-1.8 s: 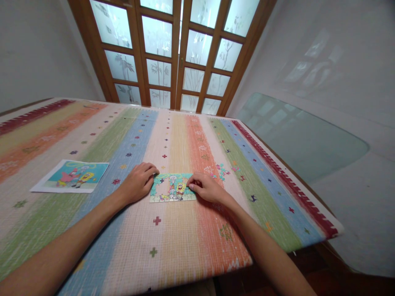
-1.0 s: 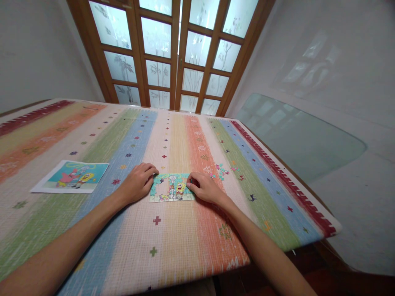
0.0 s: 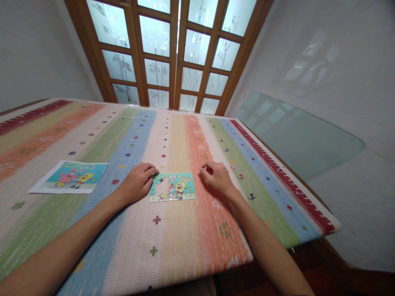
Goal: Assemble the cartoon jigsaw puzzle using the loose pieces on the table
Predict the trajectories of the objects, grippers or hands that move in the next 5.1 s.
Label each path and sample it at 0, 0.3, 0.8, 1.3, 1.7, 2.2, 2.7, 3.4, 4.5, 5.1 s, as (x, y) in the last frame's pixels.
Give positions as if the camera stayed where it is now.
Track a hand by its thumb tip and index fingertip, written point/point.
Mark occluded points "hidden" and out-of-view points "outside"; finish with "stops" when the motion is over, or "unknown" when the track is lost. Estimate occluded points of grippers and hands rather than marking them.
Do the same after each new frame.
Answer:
small turquoise puzzle piece: (218, 166) (218, 166) (219, 166) (219, 166) (198, 170) (183, 177) stops
right hand: (201, 169)/(201, 173) (231, 161)/(227, 160) (221, 165)/(221, 167) (221, 166)/(224, 167) (199, 169)/(198, 168) (184, 180)/(182, 179) (183, 179)/(183, 181) (188, 170)/(186, 172) (231, 170)/(229, 169) (223, 173)/(224, 172)

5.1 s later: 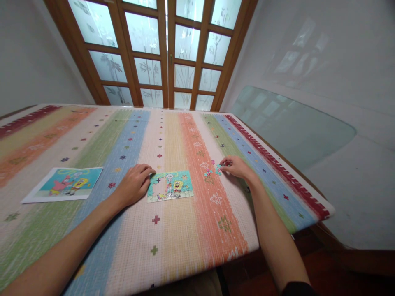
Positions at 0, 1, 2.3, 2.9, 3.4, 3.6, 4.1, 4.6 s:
small turquoise puzzle piece: (219, 167) (185, 178) stops
right hand: (221, 169)/(221, 167) (185, 178)/(185, 179) (187, 177)/(186, 179) (190, 180)/(187, 177) (187, 176)/(184, 174) (188, 176)/(185, 176) (191, 179)/(186, 179) (187, 177)/(186, 178)

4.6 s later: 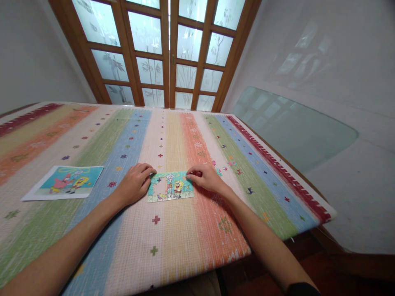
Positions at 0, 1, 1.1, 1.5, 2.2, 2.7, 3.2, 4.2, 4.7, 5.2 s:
right hand: (188, 177)/(186, 178) (191, 178)/(186, 178) (190, 178)/(187, 179) (190, 177)/(188, 179) (188, 179)/(186, 179) (188, 179)/(185, 180) (186, 177)/(186, 179) (180, 186)/(179, 179) (182, 187)/(181, 180) (199, 168)/(195, 168)

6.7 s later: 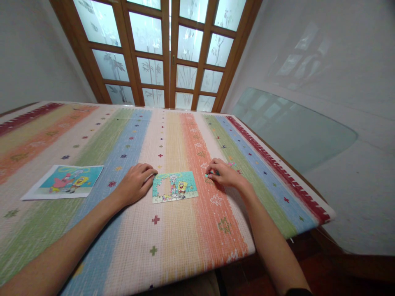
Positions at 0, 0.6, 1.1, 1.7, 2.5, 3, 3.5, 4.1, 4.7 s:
small pink and turquoise puzzle piece: (207, 175) (186, 178) (184, 183) (180, 183) (172, 183) (168, 182) (167, 182) hidden hidden
right hand: (209, 176)/(207, 177) (187, 178)/(185, 181) (189, 184)/(184, 186) (181, 186)/(180, 186) (174, 191)/(169, 188) (169, 192)/(166, 186) (169, 193)/(166, 185) (167, 196)/(163, 188) (169, 196)/(163, 188)

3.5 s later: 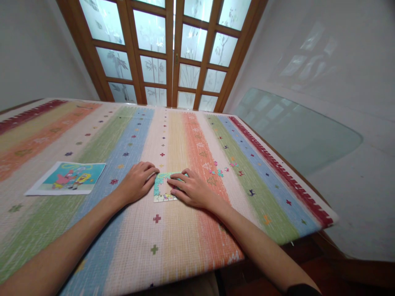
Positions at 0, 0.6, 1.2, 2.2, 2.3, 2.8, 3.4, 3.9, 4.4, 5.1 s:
small turquoise patterned puzzle piece: hidden hidden hidden hidden (232, 165) (232, 165) (233, 166) (235, 167) (211, 169) (203, 173)
right hand: (170, 192)/(167, 184) (169, 196)/(164, 187) (170, 195)/(165, 187) (175, 189)/(169, 184) (180, 182)/(175, 179) (240, 163)/(233, 161) (236, 167)/(235, 167) (236, 168)/(240, 169) (212, 167)/(211, 167) (220, 173)/(222, 174)

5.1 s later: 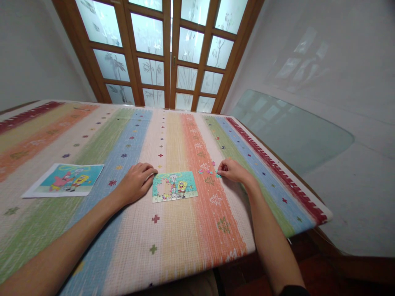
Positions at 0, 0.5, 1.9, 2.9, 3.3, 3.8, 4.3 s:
small teal puzzle piece: (218, 174) (201, 171) (170, 177) stops
left hand: (154, 176)/(157, 175) (153, 174)/(157, 174) (165, 188)/(171, 185) (166, 189)/(172, 185) (164, 187)/(172, 183) (165, 187)/(169, 186) (166, 187)/(168, 188)
right hand: (218, 173)/(220, 174) (202, 170)/(202, 172) (169, 193)/(168, 184) stops

